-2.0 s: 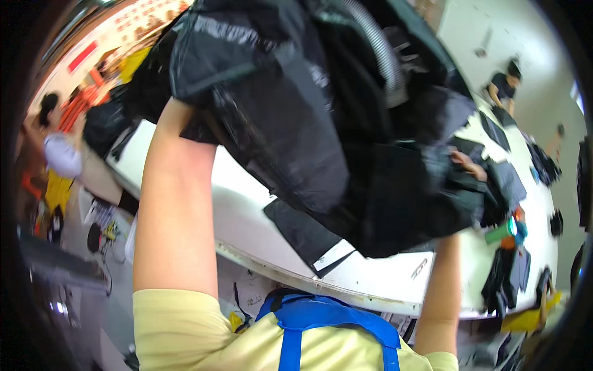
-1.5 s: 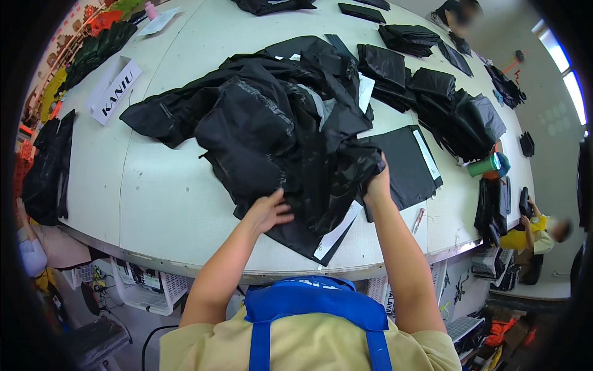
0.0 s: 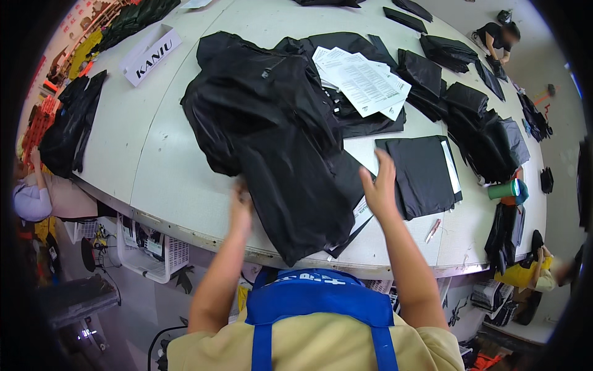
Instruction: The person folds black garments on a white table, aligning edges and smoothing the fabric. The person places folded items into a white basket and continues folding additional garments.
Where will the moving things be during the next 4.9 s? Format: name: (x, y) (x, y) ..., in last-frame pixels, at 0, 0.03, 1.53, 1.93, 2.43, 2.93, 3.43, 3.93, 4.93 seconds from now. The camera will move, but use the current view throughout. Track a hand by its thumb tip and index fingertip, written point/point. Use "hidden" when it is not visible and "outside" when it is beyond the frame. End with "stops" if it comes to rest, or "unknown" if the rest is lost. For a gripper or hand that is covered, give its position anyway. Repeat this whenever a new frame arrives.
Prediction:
black rain jacket: (269, 139) (268, 142) (288, 189) (289, 187) (291, 194) (289, 188) (283, 176) (322, 138) (308, 148)
left hand: (248, 189)/(238, 181) (258, 198)/(252, 189) (322, 275)/(296, 255) (292, 267)/(294, 264) (296, 278)/(291, 279) (210, 256)/(212, 252) (231, 181)/(220, 171) (233, 90)/(222, 73) (254, 214)/(236, 205)
right hand: (362, 169)/(379, 150) (358, 181)/(371, 163) (393, 205)/(394, 197) (406, 208)/(404, 209) (365, 266)/(362, 254) (376, 241)/(373, 230) (300, 105)/(307, 88) (425, 95)/(441, 82) (306, 237)/(305, 218)

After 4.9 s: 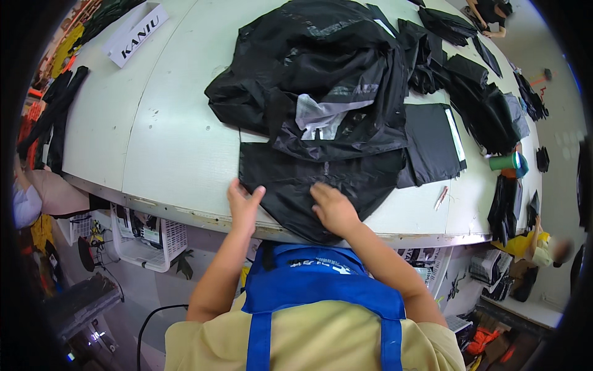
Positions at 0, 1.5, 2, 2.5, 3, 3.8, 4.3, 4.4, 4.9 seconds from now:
black rain jacket: (315, 111) (321, 101) (319, 102) (325, 101) (318, 88) (318, 82) (316, 73) stops
left hand: (258, 185)/(237, 177) (321, 165)/(315, 138) (326, 209)/(339, 188) (328, 199)/(331, 187) (326, 173)/(319, 168) (317, 165)/(316, 157) (316, 151)/(310, 143) (313, 154)/(310, 141) (296, 156)/(301, 141)
right hand: (317, 207)/(315, 186) (344, 200)/(341, 190) (360, 212)/(348, 199) (347, 177)/(361, 166) (343, 184)/(343, 176) (338, 158)/(340, 143) (339, 155)/(340, 143) (341, 153)/(342, 142) (348, 160)/(349, 143)

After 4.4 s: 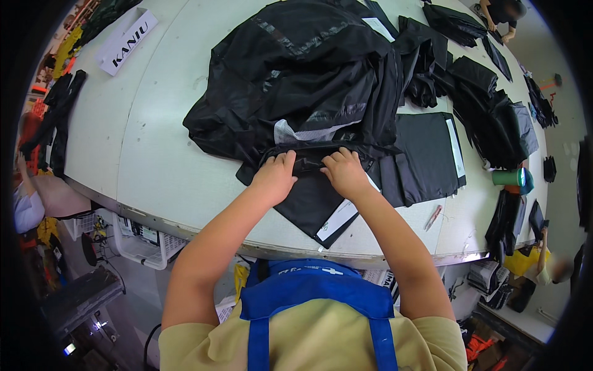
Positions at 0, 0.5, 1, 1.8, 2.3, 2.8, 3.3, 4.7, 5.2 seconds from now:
black rain jacket: (296, 83) (296, 86) (288, 104) (288, 116) (292, 122) (299, 142) (308, 164) (309, 162) (299, 166)
left hand: (292, 173)/(290, 158) (273, 176)/(279, 160) (319, 201)/(322, 186) (332, 208)/(329, 207) (260, 204)/(258, 202) (277, 262)/(283, 256) (256, 266)/(253, 266) (222, 189)/(200, 172) (222, 227)/(204, 206)
right hand: (324, 171)/(325, 159) (326, 183)/(327, 165) (321, 198)/(324, 190) (342, 212)/(344, 199) (375, 219)/(376, 212) (408, 184)/(428, 184) (392, 233)/(390, 210) (444, 164)/(447, 164) (401, 132)/(410, 113)

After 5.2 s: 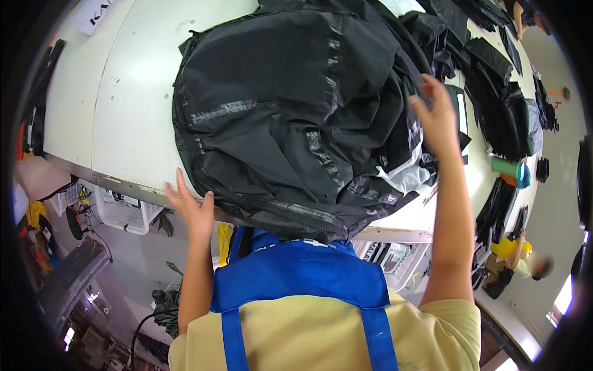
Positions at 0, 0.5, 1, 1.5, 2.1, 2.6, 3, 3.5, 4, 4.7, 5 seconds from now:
black rain jacket: (296, 121) (318, 129) (324, 143) (325, 144) (326, 136) (322, 123) (310, 111) (317, 126) (287, 94) (304, 115) (334, 87)
small red thread snips: (430, 196) (439, 190) (434, 200) (370, 201) (369, 192) (451, 190) stops
left hand: (203, 191)/(183, 168) (334, 204)/(339, 184) (328, 189)/(325, 188) (328, 189)/(326, 189) (312, 170)/(305, 169) (355, 36)/(340, 9) outside (174, 86)/(169, 69) (111, 39)/(122, 24) (297, 187)/(303, 145) (338, 126)/(357, 88)
right hand: (420, 99)/(431, 80) (434, 189)/(443, 191) (428, 196)/(432, 190) (364, 210)/(370, 194) (376, 202)/(382, 190) (427, 158)/(446, 151) (429, 163)/(445, 151) (446, 134)/(458, 115) (424, 58)/(425, 50) (419, 98)/(421, 106) unknown

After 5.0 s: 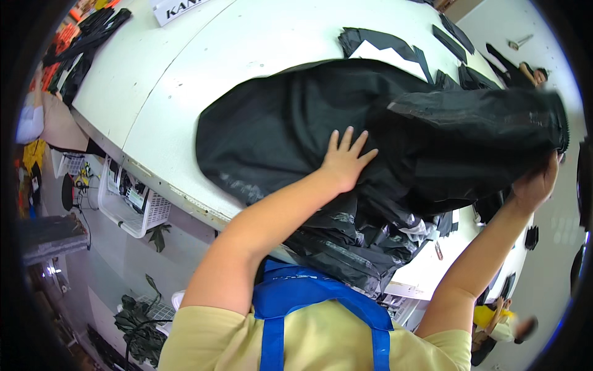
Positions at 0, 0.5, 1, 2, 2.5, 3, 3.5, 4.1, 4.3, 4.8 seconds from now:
black rain jacket: (357, 153) (302, 163) (294, 157) (300, 159) (286, 180) (319, 185) (298, 178) (318, 168) (347, 158) (365, 149)
left hand: (356, 183)/(376, 155) (255, 191)/(257, 169) (211, 137)/(212, 117) (227, 159)/(227, 150) (218, 178)/(226, 157) (232, 188)/(256, 168) (225, 128)/(227, 105) (279, 80)/(280, 52) (295, 86)/(294, 57) (342, 77)/(336, 82)
right hand: (540, 156)/(537, 137) (314, 255)/(306, 235) (341, 183)/(334, 182) (248, 159)/(255, 152) (283, 158)/(293, 120) (413, 185)/(412, 179) (293, 169)/(285, 143) (422, 180)/(433, 155) (471, 191)/(482, 171) (489, 201)/(497, 185)

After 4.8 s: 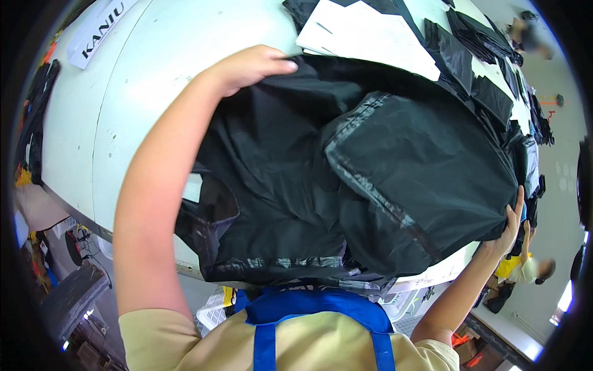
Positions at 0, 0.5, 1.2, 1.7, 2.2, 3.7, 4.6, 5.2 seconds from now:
black rain jacket: (347, 167) (361, 194) (257, 309) (231, 261) (224, 254) (233, 326) (253, 332) (337, 356)
left hand: (294, 69)/(289, 75) (177, 103)/(185, 124) (279, 291)/(276, 271) (177, 232)/(158, 220) (198, 277)/(199, 277) (226, 339)/(219, 349) (237, 345)/(234, 356) (275, 363)/outside
right hand: (506, 209)/(517, 185) (532, 210)/(529, 176) (344, 295)/(298, 295) (247, 294)/(235, 292) (219, 296)/(202, 292) (270, 328)/(237, 327) (265, 340)/(263, 334) (259, 361)/(267, 361)

